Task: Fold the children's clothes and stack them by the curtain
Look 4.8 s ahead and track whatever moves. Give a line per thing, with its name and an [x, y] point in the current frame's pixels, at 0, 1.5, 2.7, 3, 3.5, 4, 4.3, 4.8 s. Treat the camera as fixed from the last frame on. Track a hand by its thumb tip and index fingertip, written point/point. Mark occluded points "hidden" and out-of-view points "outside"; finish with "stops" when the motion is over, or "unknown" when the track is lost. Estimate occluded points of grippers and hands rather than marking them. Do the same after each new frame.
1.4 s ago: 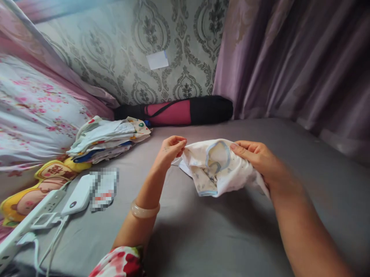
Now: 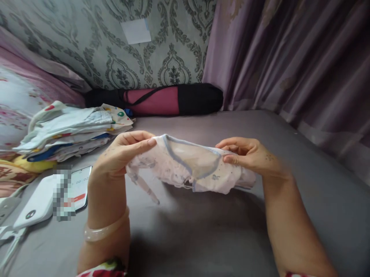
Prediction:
white baby shirt with blue trim: [191, 165] [191, 175] [191, 154] [188, 154] [192, 149] [191, 138] [193, 135] [176, 237]
left hand: [157, 139]/[156, 143] [172, 145]/[170, 150] [156, 108]/[155, 114] [155, 120]/[154, 124] [160, 116]/[160, 121] [162, 104]/[161, 111] [155, 100]/[155, 102] unknown
right hand: [221, 158]/[214, 148] [209, 148]/[207, 149] [222, 114]/[221, 114] [225, 120]/[223, 121] [221, 113]/[217, 118] [220, 99]/[218, 107] [224, 95]/[223, 99] [299, 147]/[269, 133]

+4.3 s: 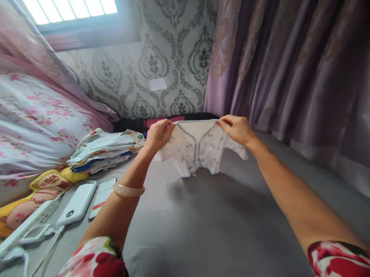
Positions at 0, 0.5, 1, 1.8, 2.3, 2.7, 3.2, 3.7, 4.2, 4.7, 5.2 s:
white baby shirt with blue trim: [198, 148] [194, 179] [194, 206] [196, 177] [196, 176] [195, 175] [196, 172] [194, 171] [193, 171] [194, 171] [198, 172]
left hand: [174, 126]/[173, 127] [148, 142]/[147, 140] [175, 165]/[174, 169] [180, 152]/[179, 154] [184, 151]/[181, 153] [185, 150]/[182, 152] [201, 154]/[203, 154] [212, 159]/[211, 152] [211, 159]/[213, 155] [212, 159]/[213, 155] [206, 158]/[209, 153]
right hand: [216, 122]/[217, 124] [236, 139]/[233, 138] [207, 166]/[211, 170] [206, 153]/[208, 154] [201, 151]/[203, 151] [201, 148]/[202, 150] [235, 159]/[237, 164] [234, 157]/[234, 158] [240, 158]/[240, 151] [222, 157]/[220, 151] [215, 160]/[214, 155]

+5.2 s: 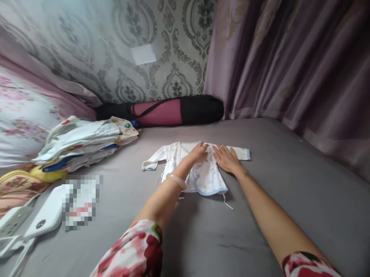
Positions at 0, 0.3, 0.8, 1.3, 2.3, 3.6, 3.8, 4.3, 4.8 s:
left hand: [205, 152]/[208, 145] [163, 151]/[163, 146] [155, 163]/[149, 163] [145, 158]/[148, 154] [142, 157]/[143, 157] [142, 150]/[141, 152] [139, 150]/[142, 152] [137, 148]/[139, 149] [137, 150]/[134, 147]
right hand: [215, 154]/[213, 147] [215, 154]/[213, 147] [190, 148]/[192, 151] [185, 152]/[188, 153] [192, 153]/[190, 150] [179, 145]/[176, 146] [171, 148]/[171, 149] [165, 154]/[167, 146] [158, 155]/[164, 146]

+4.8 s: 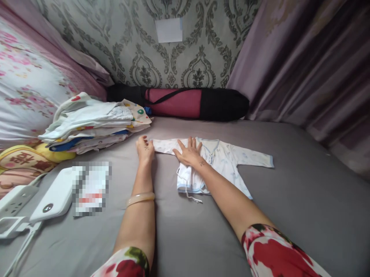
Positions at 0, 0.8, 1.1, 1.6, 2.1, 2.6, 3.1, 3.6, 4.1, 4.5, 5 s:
left hand: [151, 140]/[148, 136] [176, 148]/[172, 142] [181, 153]/[180, 149] [203, 183]/[200, 182] [204, 176]/[204, 177] [217, 193]/[216, 193] [210, 188]/[211, 194] [208, 153]/[205, 160] [211, 154]/[208, 159] [205, 152]/[202, 151] [209, 170]/[209, 161]
right hand: [174, 149]/[179, 140] [216, 156]/[218, 148] [220, 163]/[217, 160] [217, 187]/[213, 175] [220, 169]/[215, 168] [212, 176]/[206, 169] [215, 174]/[213, 176] [234, 159]/[237, 166] [234, 162]/[235, 164] [233, 163]/[235, 170] [231, 167]/[233, 168]

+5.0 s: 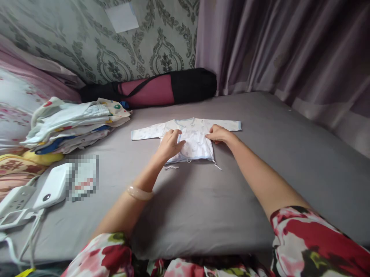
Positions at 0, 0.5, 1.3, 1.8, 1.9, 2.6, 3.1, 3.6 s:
left hand: [183, 142]/[182, 135] [160, 154]/[156, 164] [159, 157]/[158, 157] [180, 161]/[183, 158] [183, 164]/[187, 158] [186, 137]/[193, 133] [186, 138]/[187, 132] [187, 141]/[190, 140]
right hand: [206, 137]/[209, 138] [209, 152]/[214, 157] [213, 151]/[211, 148] [190, 157]/[187, 155] [193, 151]/[189, 152] [193, 139]/[188, 132] [192, 131]/[194, 129] [190, 125]/[195, 118]

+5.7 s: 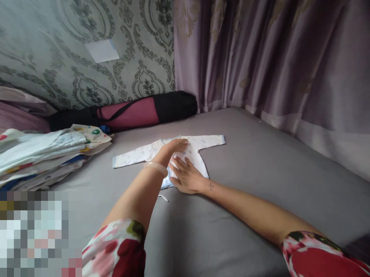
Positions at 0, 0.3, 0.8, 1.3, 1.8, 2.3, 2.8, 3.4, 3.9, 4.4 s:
left hand: [189, 145]/[189, 143] [193, 149]/[189, 144] [193, 149]/[190, 148] [188, 155]/[191, 148] [189, 159]/[193, 150] [189, 154]/[193, 149] [199, 149]/[197, 149] [200, 149]/[199, 149] [184, 178]/[175, 165] [186, 180]/[178, 167]
right hand: [171, 179]/[169, 165] [170, 206]/[166, 186] [198, 195]/[196, 199] [202, 189]/[202, 193] [207, 186]/[205, 188] [205, 167]/[210, 177] [205, 172]/[208, 180] [208, 174]/[211, 179] [176, 160]/[174, 153] [174, 151]/[175, 143]

